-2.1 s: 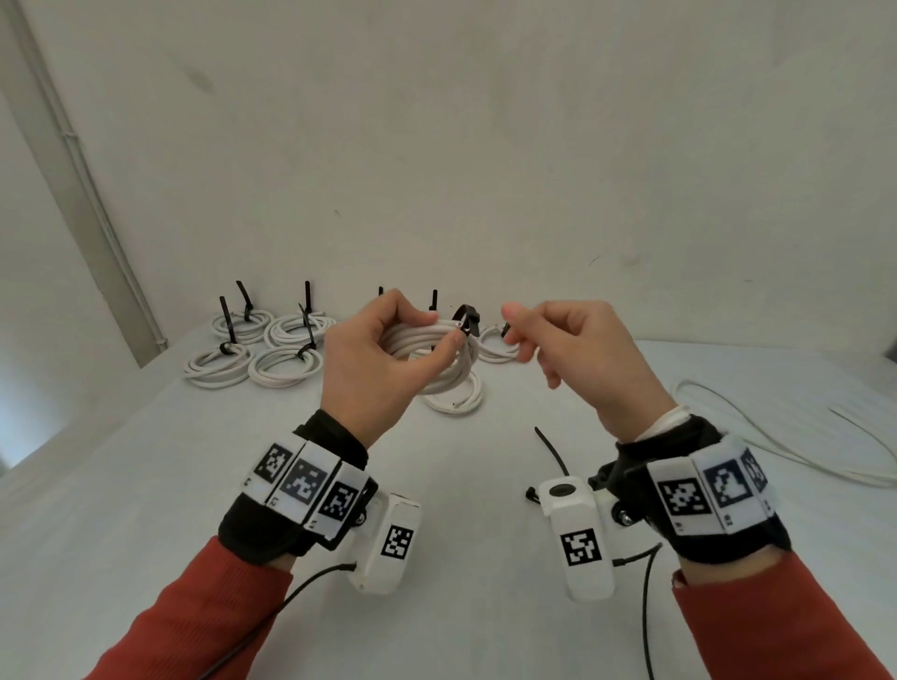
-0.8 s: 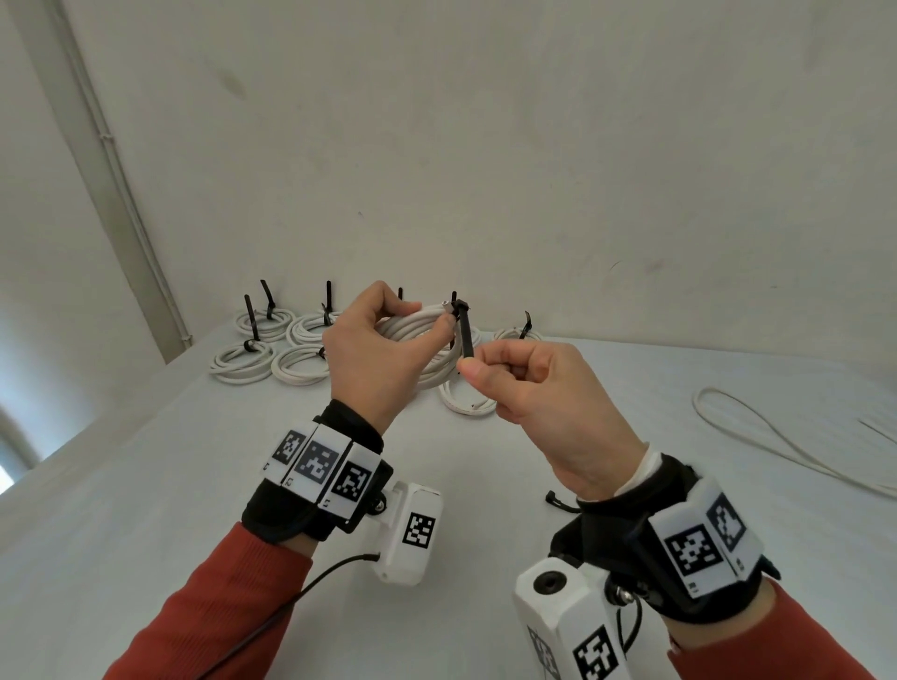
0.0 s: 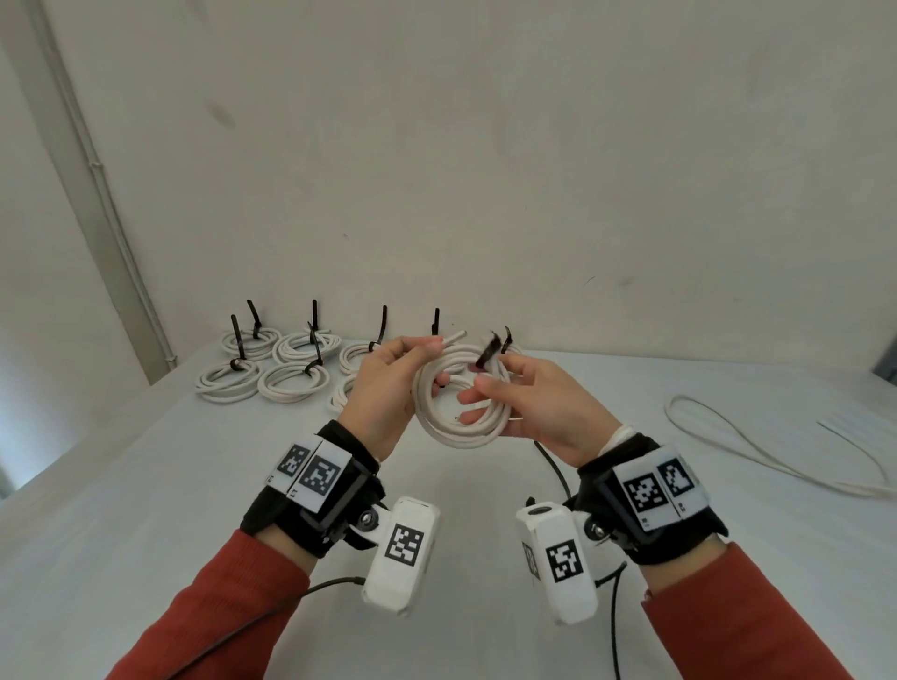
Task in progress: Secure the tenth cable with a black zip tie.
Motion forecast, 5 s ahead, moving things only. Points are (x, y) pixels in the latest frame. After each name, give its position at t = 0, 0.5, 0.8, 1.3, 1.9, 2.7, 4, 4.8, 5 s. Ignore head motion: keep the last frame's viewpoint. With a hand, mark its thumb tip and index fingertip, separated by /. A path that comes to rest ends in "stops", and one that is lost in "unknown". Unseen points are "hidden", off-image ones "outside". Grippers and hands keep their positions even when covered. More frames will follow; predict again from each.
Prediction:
white cable: (462, 395) (474, 408) (472, 396) (537, 339) (479, 366) (477, 377) (462, 383) (455, 347) (456, 347)
black zip tie: (486, 353) (496, 367) (498, 347) (578, 313) (508, 325) (492, 339) (482, 350) stops
left hand: (439, 350)/(444, 345) (444, 357)/(458, 349) (415, 329)/(449, 345) (456, 363)/(417, 340) (450, 361)/(465, 350) (455, 355)/(470, 347) (456, 366)/(464, 370) (447, 346)/(454, 353) (452, 350)/(456, 352)
right hand: (474, 380)/(467, 372) (485, 381)/(472, 381) (493, 357)/(483, 363) (568, 322)/(555, 319) (503, 333)/(503, 329) (499, 342)/(486, 344) (486, 363)/(488, 345) (491, 347)/(462, 362) (492, 346)/(465, 363)

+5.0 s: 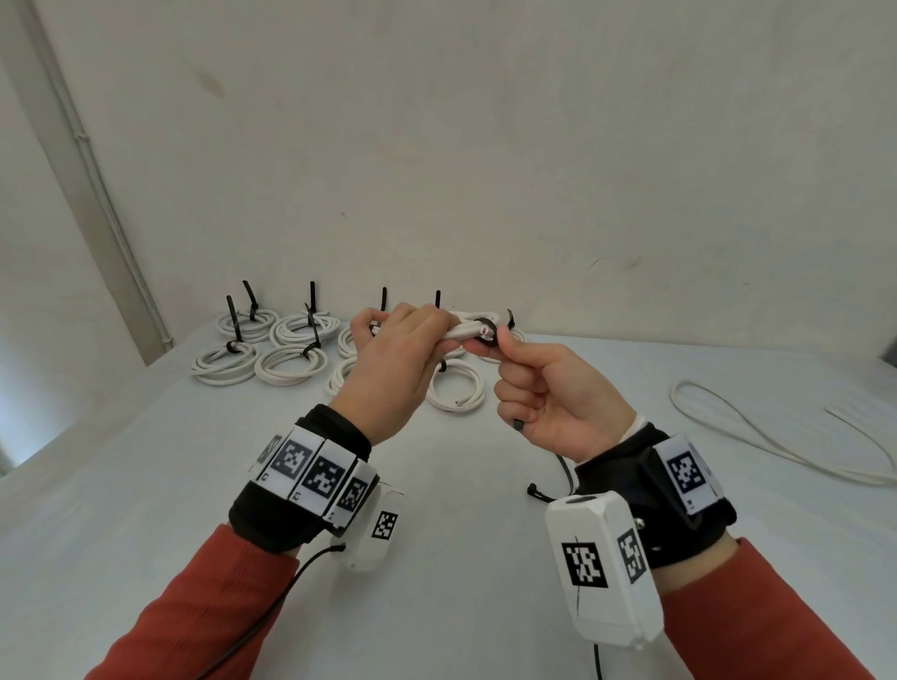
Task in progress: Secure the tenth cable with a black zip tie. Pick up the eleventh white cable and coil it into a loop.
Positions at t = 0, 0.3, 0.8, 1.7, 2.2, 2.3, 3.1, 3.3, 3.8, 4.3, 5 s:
white cable: (457, 328) (459, 320) (476, 365) (508, 360) (535, 383) (529, 386) stops
black zip tie: (491, 336) (486, 337) (468, 316) (498, 309) (526, 343) stops
white cable: (775, 446) (775, 446) (775, 446) (775, 446) (775, 446) (775, 446) (770, 446) (737, 422) (777, 302) (635, 192) (408, 108)
left hand: (453, 332)/(457, 335) (454, 332)/(455, 324) (443, 331)/(459, 347) (502, 368)/(486, 355) (528, 376)/(499, 381) (524, 377)/(494, 378) (666, 386)/(668, 384) (697, 396)/(702, 353) (649, 246)/(633, 276) (400, 34)/(390, 87) (194, 164)/(220, 152)
right hand: (495, 328)/(466, 346) (492, 329)/(467, 346) (505, 350)/(495, 351) (537, 366)/(544, 359) (561, 372)/(558, 383) (552, 375)/(551, 381) (770, 453)/(776, 454) (731, 424)/(729, 424) (733, 277)/(737, 292) (597, 244)/(579, 274) (611, 213)/(610, 249)

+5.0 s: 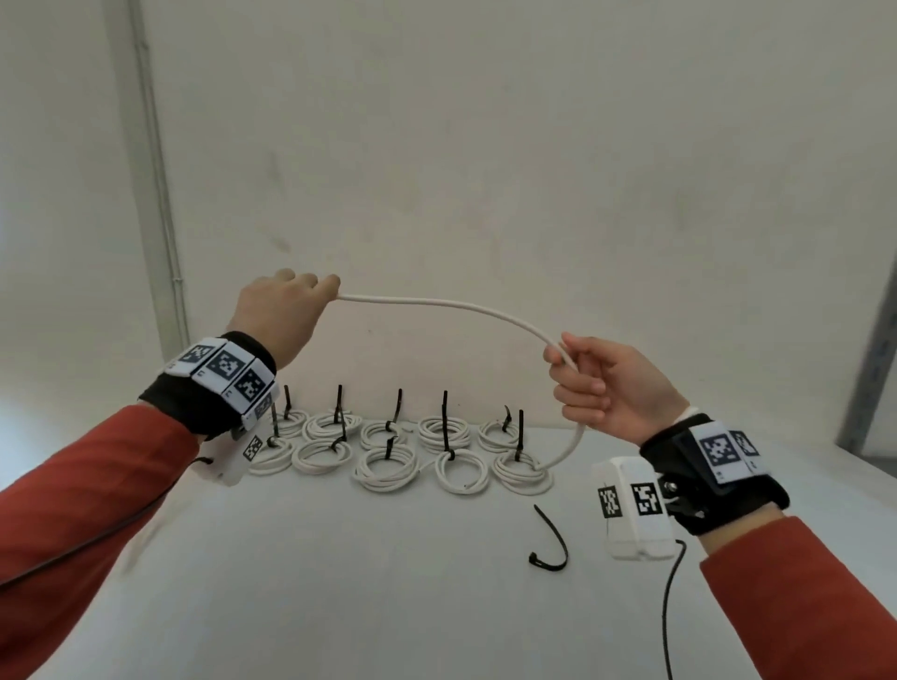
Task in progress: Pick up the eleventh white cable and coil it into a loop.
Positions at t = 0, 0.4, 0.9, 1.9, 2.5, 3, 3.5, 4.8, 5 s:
white cable: (448, 304) (476, 285) (513, 379) (470, 334) (517, 282) (545, 292) (521, 307) (588, 270) (611, 280)
left hand: (293, 309)/(310, 302) (321, 311)/(333, 303) (438, 402)/(429, 393) (438, 318)/(435, 310) (427, 313)/(465, 264) (400, 361)/(464, 320) (469, 347)/(457, 349) (423, 380)/(435, 352) (401, 404)/(446, 371)
right hand: (561, 339)/(561, 362) (651, 334)/(619, 335) (679, 261)/(644, 261) (516, 323)/(533, 384) (585, 266)/(607, 320) (655, 212)/(658, 228) (484, 307)/(485, 335) (653, 248)/(641, 252) (662, 252)/(654, 252)

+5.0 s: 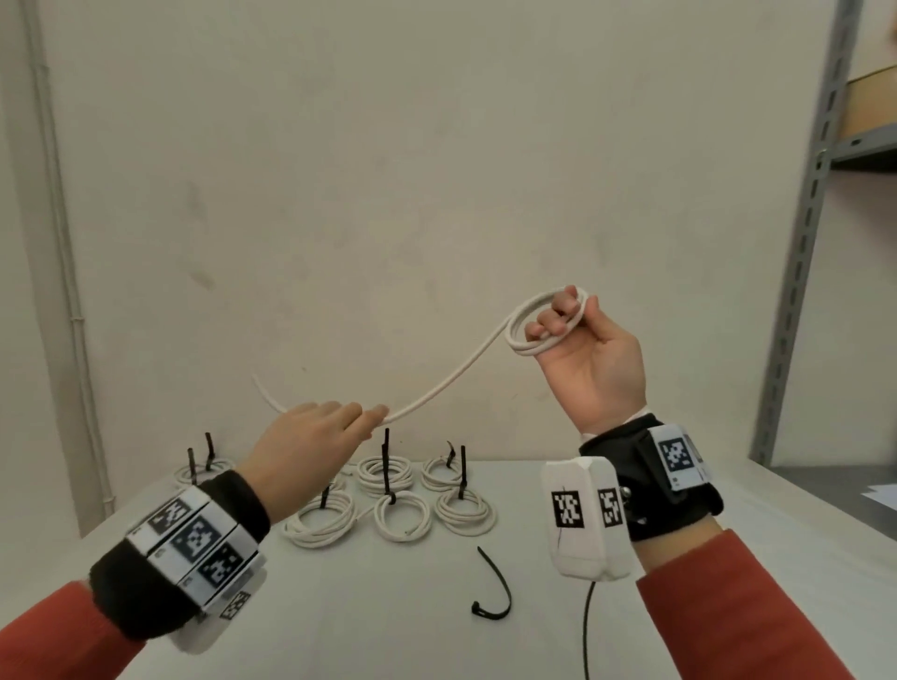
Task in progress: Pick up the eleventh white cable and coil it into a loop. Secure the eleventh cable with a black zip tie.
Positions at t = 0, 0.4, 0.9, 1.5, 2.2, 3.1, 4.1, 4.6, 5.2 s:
white cable: (530, 325) (488, 350) (405, 403) (406, 397) (426, 438) (375, 491) (414, 519) (427, 523) (429, 526)
black zip tie: (503, 583) (503, 583) (503, 583) hidden hidden (451, 546) (422, 463) (436, 458) (425, 465)
left hand: (330, 454)/(377, 415) (372, 459)/(397, 450) (353, 381)/(367, 369) (359, 361)/(395, 368) (380, 409)/(402, 434) (337, 460)/(350, 480) (427, 484)/(422, 496) (426, 474)/(424, 501) (417, 466)/(420, 497)
right hand: (580, 294)/(572, 295) (481, 317)/(474, 326) (417, 376)/(396, 428) (446, 342)/(425, 392) (472, 403)/(443, 433) (458, 561)/(458, 551) (422, 468)/(425, 466) (433, 459)/(435, 465) (432, 474)/(434, 465)

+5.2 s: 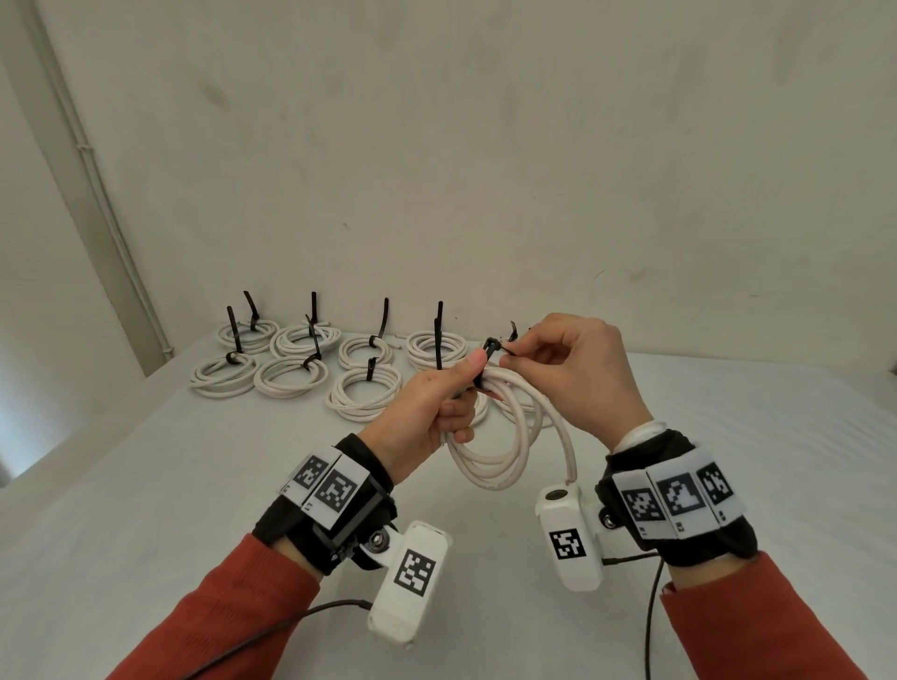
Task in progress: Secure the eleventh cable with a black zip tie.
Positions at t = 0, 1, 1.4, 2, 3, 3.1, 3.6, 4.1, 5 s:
white cable: (493, 428) (483, 421) (479, 423) (428, 337) (415, 356) (418, 356) (451, 364) (448, 385) (566, 373)
black zip tie: (491, 351) (476, 351) (477, 350) (467, 329) (401, 309) (398, 304) (438, 306) (439, 294) (566, 314)
left hand: (482, 352)/(484, 391) (479, 349)/(475, 377) (480, 351)/(467, 379) (459, 332)/(446, 310) (394, 304)/(407, 323) (392, 302)/(407, 317) (433, 308)/(450, 327) (442, 318)/(448, 349) (530, 373)/(529, 370)
right hand: (498, 361)/(503, 351) (483, 348)/(488, 320) (494, 343)/(522, 298) (488, 321)/(468, 368) (462, 347)/(455, 351) (465, 360)/(480, 338) (466, 355)/(458, 353) (459, 386)/(469, 390) (591, 389)/(584, 377)

